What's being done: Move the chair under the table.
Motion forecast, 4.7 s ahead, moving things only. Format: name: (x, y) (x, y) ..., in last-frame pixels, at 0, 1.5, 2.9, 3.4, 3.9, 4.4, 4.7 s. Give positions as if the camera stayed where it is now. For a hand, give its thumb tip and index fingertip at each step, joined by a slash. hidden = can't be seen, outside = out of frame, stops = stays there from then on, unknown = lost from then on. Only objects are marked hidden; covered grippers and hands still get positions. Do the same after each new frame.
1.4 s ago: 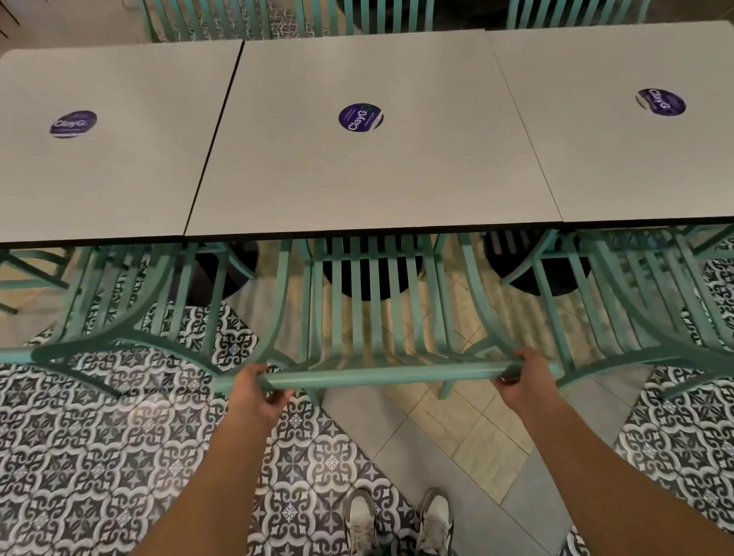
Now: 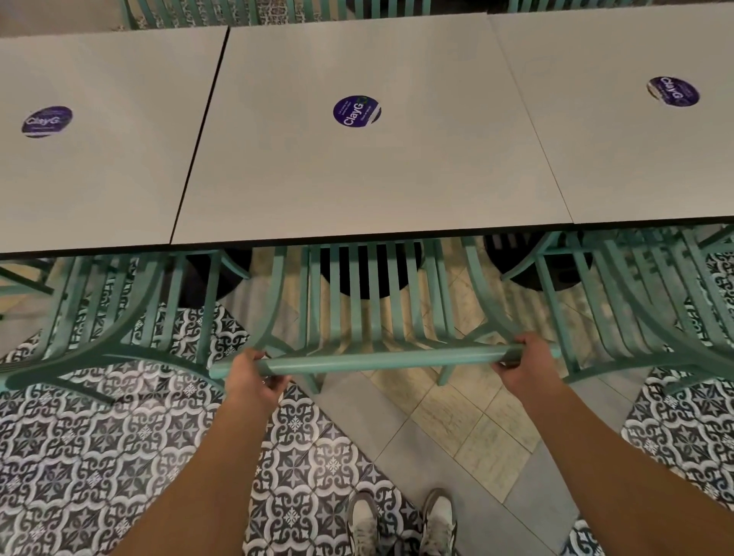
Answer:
green slatted armchair: (373, 312) (566, 303) stops
green slatted armchair: (654, 304) (654, 304) outside outside outside outside (720, 306)
left hand: (271, 350)/(269, 355) outside outside outside outside outside outside/(726, 338)
right hand: (507, 338)/(508, 340) outside outside outside outside outside outside

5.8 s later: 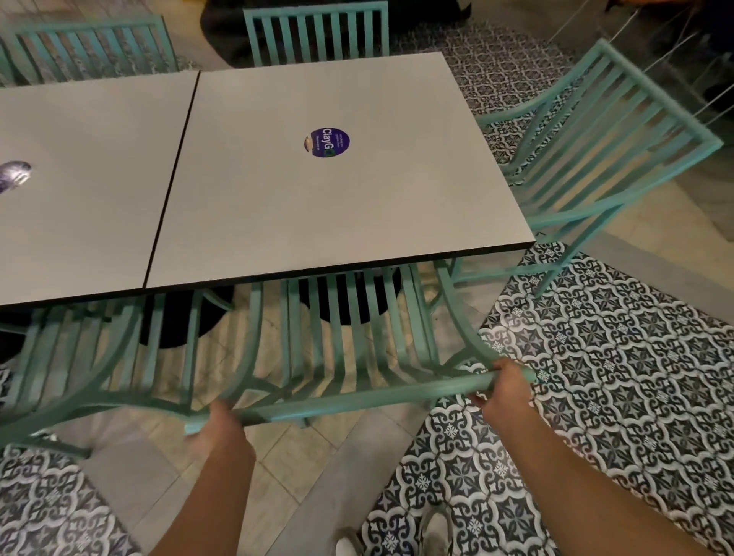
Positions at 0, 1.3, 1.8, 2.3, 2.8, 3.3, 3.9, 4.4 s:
green slatted armchair: (356, 344) (355, 398) stops
green slatted armchair: (579, 166) (579, 166) (579, 166) (579, 166) (554, 151) (556, 161) (539, 172) (535, 180)
left hand: (222, 395)/(219, 415) (719, 224)/(700, 206) outside (713, 96)/(682, 92) (662, 105)/(646, 114) (683, 82)/(648, 120) (669, 93)/(647, 120) (685, 89)/(654, 122)
right hand: (486, 364)/(485, 366) outside outside outside/(728, 73) (647, 76)/(621, 72) (651, 55)/(604, 82) (651, 47)/(604, 77) (660, 47)/(611, 79)

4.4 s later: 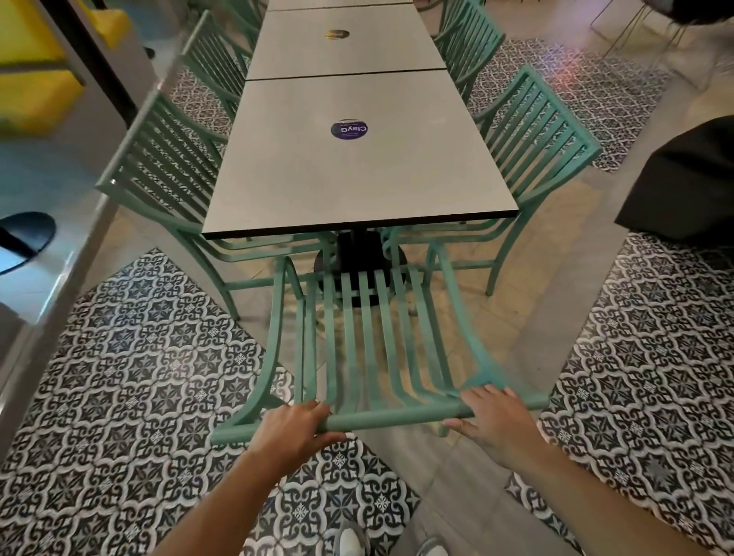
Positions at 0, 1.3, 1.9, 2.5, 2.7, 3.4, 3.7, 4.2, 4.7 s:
green slatted armchair: (367, 353) (364, 350) (358, 312) stops
left hand: (348, 436)/(333, 413) (344, 413)/(323, 409) (511, 328)/(499, 304) (712, 221)/(692, 208) (698, 175)/(675, 166) (627, 92)/(612, 93) (590, 93)/(571, 91) (563, 99)/(546, 104) (562, 115)/(557, 118)
right hand: (449, 417)/(454, 395) (446, 399)/(451, 384) (594, 346)/(604, 326) outside outside/(731, 182) (675, 73)/(663, 58) (616, 63)/(601, 52) (554, 81)/(536, 77) (538, 77)/(527, 84)

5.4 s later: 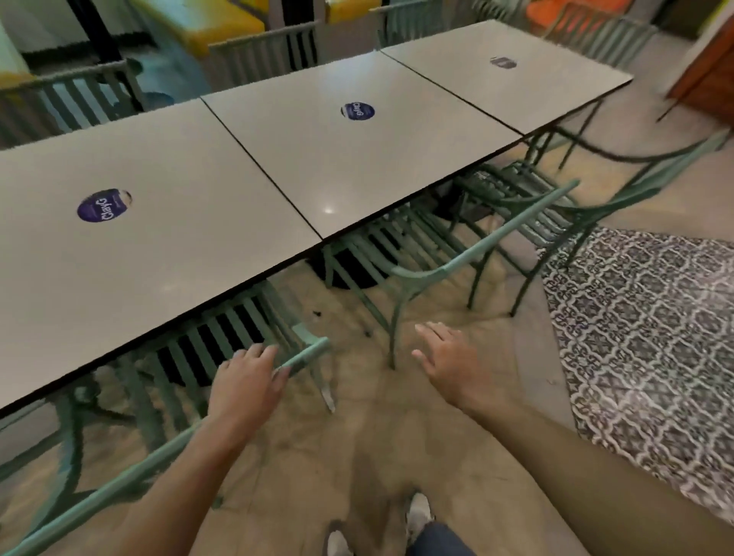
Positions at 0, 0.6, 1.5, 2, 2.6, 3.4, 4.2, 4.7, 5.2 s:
green slatted armchair: (579, 195) (579, 195) (579, 195) (579, 195) (579, 195) (594, 185) (605, 175) (613, 166) (603, 173)
left hand: (290, 364)/(279, 352) (518, 266)/(504, 254) (501, 239)/(486, 237) (526, 210)/(509, 208) (700, 175)/(685, 172) (690, 168)/(670, 172) (714, 154)/(687, 167) (705, 145)/(685, 152) (669, 157)/(660, 171)
right hand: (416, 348)/(417, 323) (634, 290)/(634, 272) (547, 207)/(535, 203) (567, 192)/(554, 182) outside (721, 157)/(704, 145) (721, 142)/(709, 144) (732, 126)/(722, 118) (726, 120)/(718, 127)

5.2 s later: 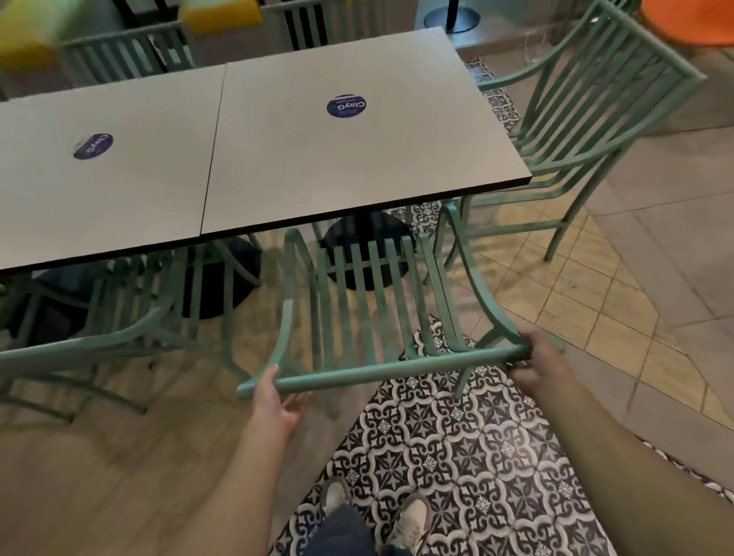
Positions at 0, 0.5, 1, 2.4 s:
green slatted armchair: (378, 315) (380, 305) (374, 290) (373, 284)
left hand: (282, 361)/(288, 372) (289, 347)/(291, 352) (292, 314)/(291, 319) (289, 300)/(286, 312)
right hand: (514, 330)/(510, 336) (503, 312)/(506, 319) (494, 283)/(498, 288) (488, 266)/(493, 270)

